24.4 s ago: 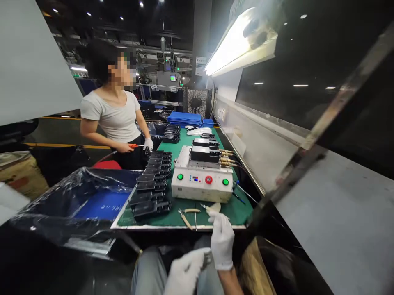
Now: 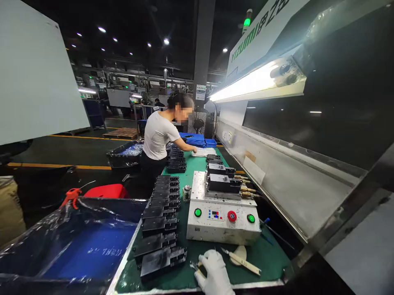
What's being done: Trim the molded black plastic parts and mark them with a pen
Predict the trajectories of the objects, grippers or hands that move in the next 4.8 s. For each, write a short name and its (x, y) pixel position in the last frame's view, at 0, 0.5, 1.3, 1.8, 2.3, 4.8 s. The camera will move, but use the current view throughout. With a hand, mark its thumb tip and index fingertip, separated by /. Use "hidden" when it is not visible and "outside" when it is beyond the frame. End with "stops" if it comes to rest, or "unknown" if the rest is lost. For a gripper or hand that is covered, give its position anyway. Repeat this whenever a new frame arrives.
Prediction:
cream-handled trimming knife: (244, 262) (244, 262) (252, 262) (259, 261) (249, 205) (217, 174)
left hand: (163, 289)/(159, 282) outside outside/(156, 294) outside outside outside/(162, 294)
right hand: (196, 279)/(196, 263) (256, 260)/(251, 253) (231, 251)/(245, 256) (266, 264)/(257, 254) (249, 210)/(247, 204) (219, 175)/(216, 174)

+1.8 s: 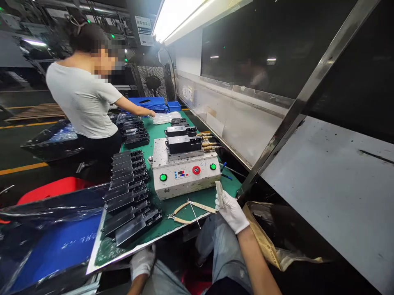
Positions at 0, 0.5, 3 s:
cream-handled trimming knife: (220, 193) (208, 156) (176, 136)
right hand: (223, 194)/(218, 190) (206, 161)/(206, 156) (177, 136)/(175, 136)

